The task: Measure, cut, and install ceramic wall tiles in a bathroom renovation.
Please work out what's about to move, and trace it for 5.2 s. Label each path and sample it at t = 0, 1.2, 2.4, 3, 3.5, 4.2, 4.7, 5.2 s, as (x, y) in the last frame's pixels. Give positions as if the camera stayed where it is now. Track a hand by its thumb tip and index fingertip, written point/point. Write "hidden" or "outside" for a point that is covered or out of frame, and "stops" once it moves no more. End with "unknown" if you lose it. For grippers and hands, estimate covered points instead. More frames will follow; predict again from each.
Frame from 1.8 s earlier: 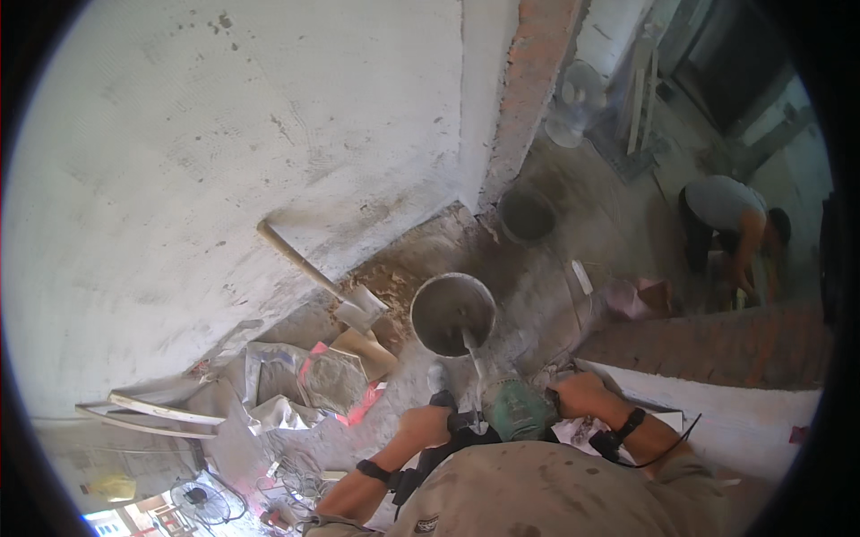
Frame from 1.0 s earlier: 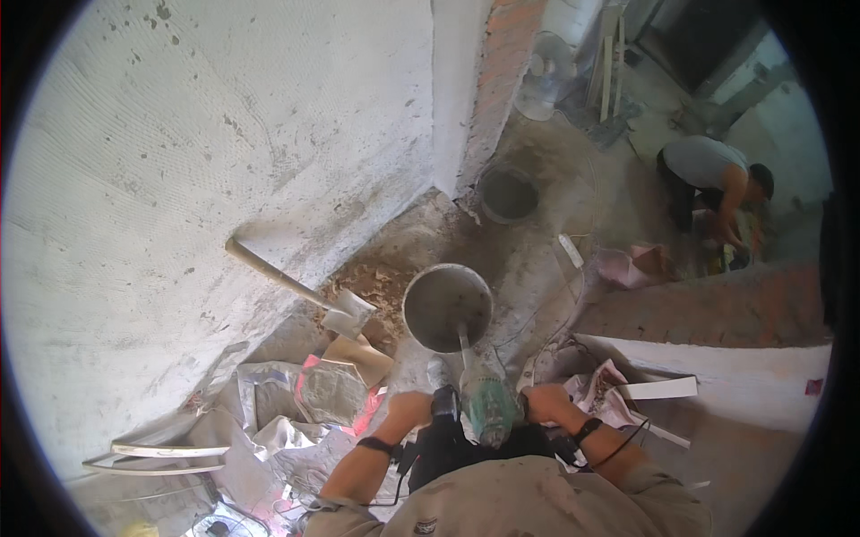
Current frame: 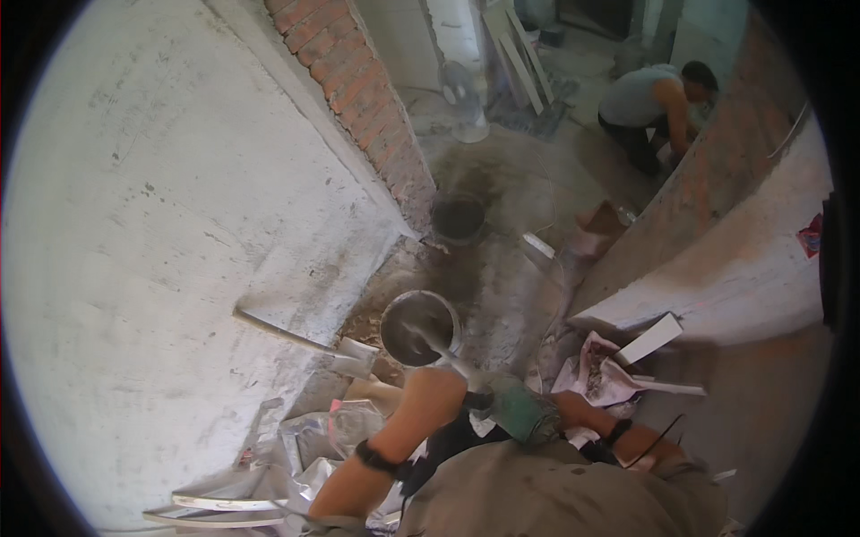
green electric mortar mixer: (508, 401) (422, 257) (344, 220) (344, 220) (344, 220) (344, 220) hidden hidden
mortar bucket with red handle: (419, 329) (419, 329) (419, 329) (420, 332) (405, 336) (433, 429) (452, 516) outside
left hand: (443, 394)/(441, 392) (369, 294)/(367, 276) (498, 424)/(504, 427) (467, 372)/(479, 368) (455, 307)/(458, 315) (460, 383)/(464, 381) (460, 469)/(464, 461) (392, 526)/(405, 522)
right hand: (543, 422)/(535, 400) (462, 240)/(449, 233) (392, 259)/(398, 260) (406, 284)/(423, 289) (412, 296)/(418, 298) (431, 402)/(428, 396) (460, 512)/(453, 506) outside

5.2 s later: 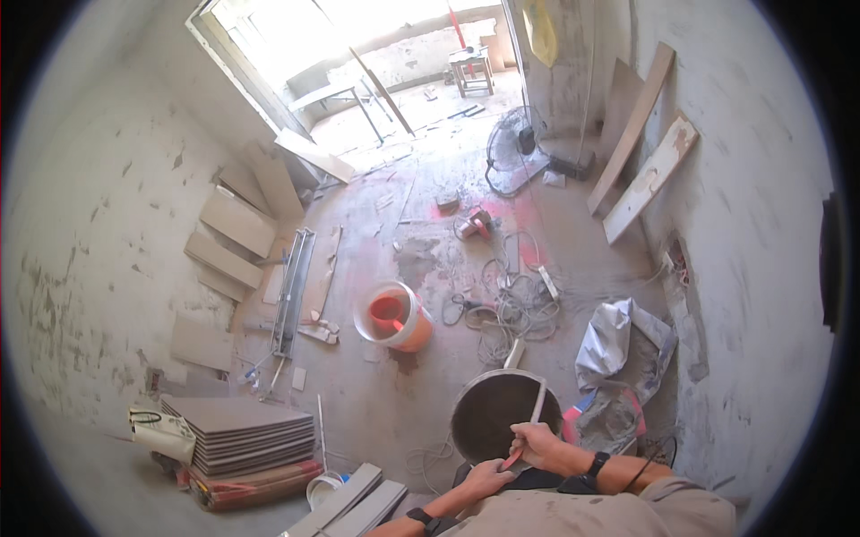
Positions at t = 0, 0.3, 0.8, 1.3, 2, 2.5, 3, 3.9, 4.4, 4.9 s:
mortar bucket with red handle: (507, 419) (534, 364) (472, 269) (408, 225) (414, 188) (400, 170) (380, 173) (458, 113) (460, 103) (445, 119)
left hand: (512, 472)/(503, 470) (523, 416)/(518, 411) (473, 309)/(473, 312) (423, 247)/(429, 249) (422, 201)/(425, 203) (389, 174)/(391, 182) (377, 171)/(380, 177) (435, 107)/(435, 112) (444, 91)/(445, 97) (440, 100)/(438, 107)
right hand: (511, 424)/(519, 428) (542, 369)/(548, 373) (489, 263)/(494, 267) (404, 223)/(409, 224) (416, 176)/(413, 178) (397, 153)/(399, 155) (367, 150)/(369, 151) (451, 95)/(451, 95) (458, 82)/(458, 81) (447, 92)/(449, 92)

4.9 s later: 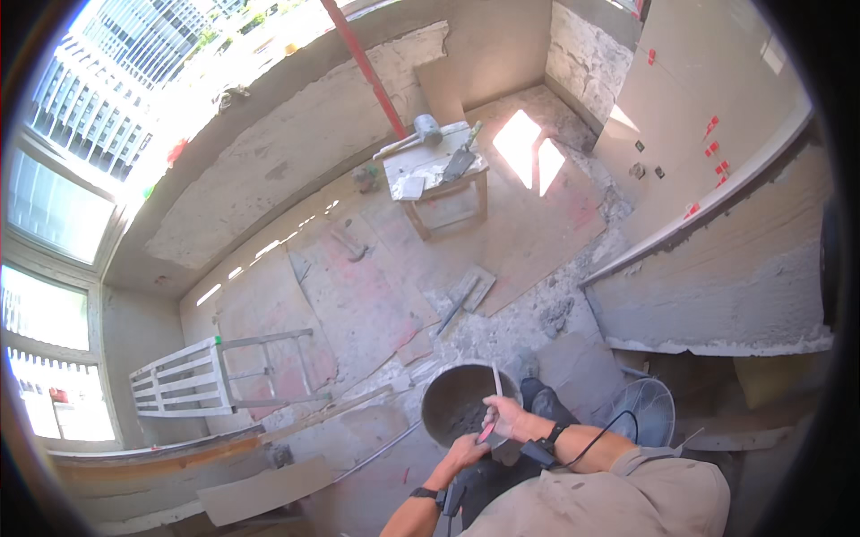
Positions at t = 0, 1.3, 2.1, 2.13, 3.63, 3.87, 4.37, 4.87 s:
mortar bucket with red handle: (470, 407) (447, 396) stops
steel hand trowel: (461, 161) (461, 161) (466, 166) (468, 167) (457, 378) (461, 375) (434, 417) (380, 410)
small cut tile piece: (413, 187) (413, 187) (414, 193) (417, 193) (541, 358) (533, 355) (456, 428) (414, 451)
left hand: (488, 443)/(479, 443) (455, 353)/(452, 352) (422, 220)/(416, 233) (420, 219)/(414, 231) (555, 361)/(547, 361) (544, 355)/(537, 356) (479, 417)/(468, 419) (438, 441)/(427, 445)
right hand: (483, 397)/(490, 401) (568, 215)/(568, 219) (493, 146)/(482, 142) (494, 147)/(485, 145) (452, 357)/(452, 352) (449, 360)/(443, 359) (414, 376)/(409, 391) (354, 374)/(352, 389)

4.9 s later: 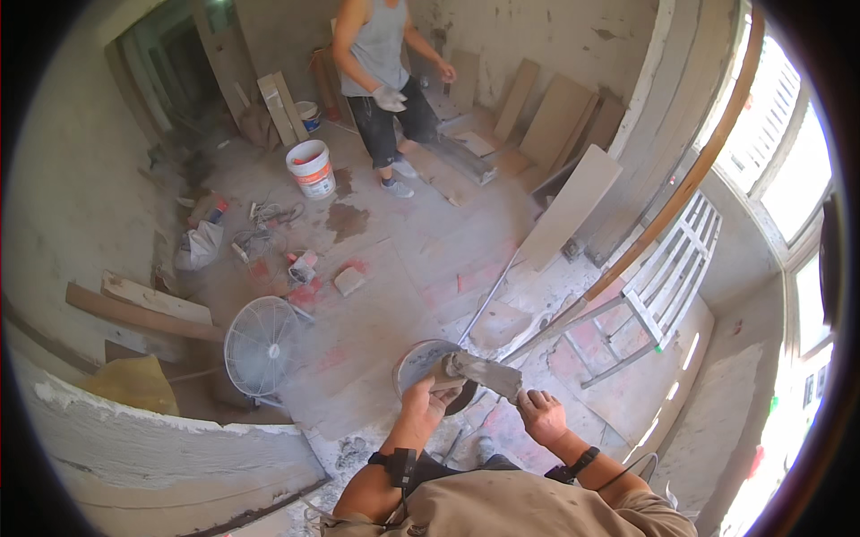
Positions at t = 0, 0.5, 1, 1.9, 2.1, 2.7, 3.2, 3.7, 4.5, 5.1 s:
steel hand trowel: (492, 377) (521, 340) (464, 389) (449, 416) (453, 419) (484, 436) (478, 420) (536, 414) (512, 402) (523, 382)
small cut tile piece: (447, 375) (423, 354) (438, 389) (400, 452) (414, 454) (420, 427) (410, 434) (452, 376) (475, 402) (473, 398)
left hand: (433, 369)/(443, 360) (408, 351)/(421, 341) (423, 376)/(437, 373) (392, 445)/(397, 439) (404, 444)/(408, 440) (407, 422)/(417, 418) (394, 435)/(400, 428) (430, 380)/(439, 373) (449, 395)/(460, 385) (454, 394)/(464, 387)
right hand: (522, 404)/(520, 391) (533, 393)/(531, 388) (504, 399)/(507, 426) (466, 431)/(472, 429) (469, 437)/(478, 434) (492, 454)/(501, 448) (483, 431)/(491, 444) (541, 439)/(550, 448) (541, 417)/(551, 426) (548, 404)/(554, 414)

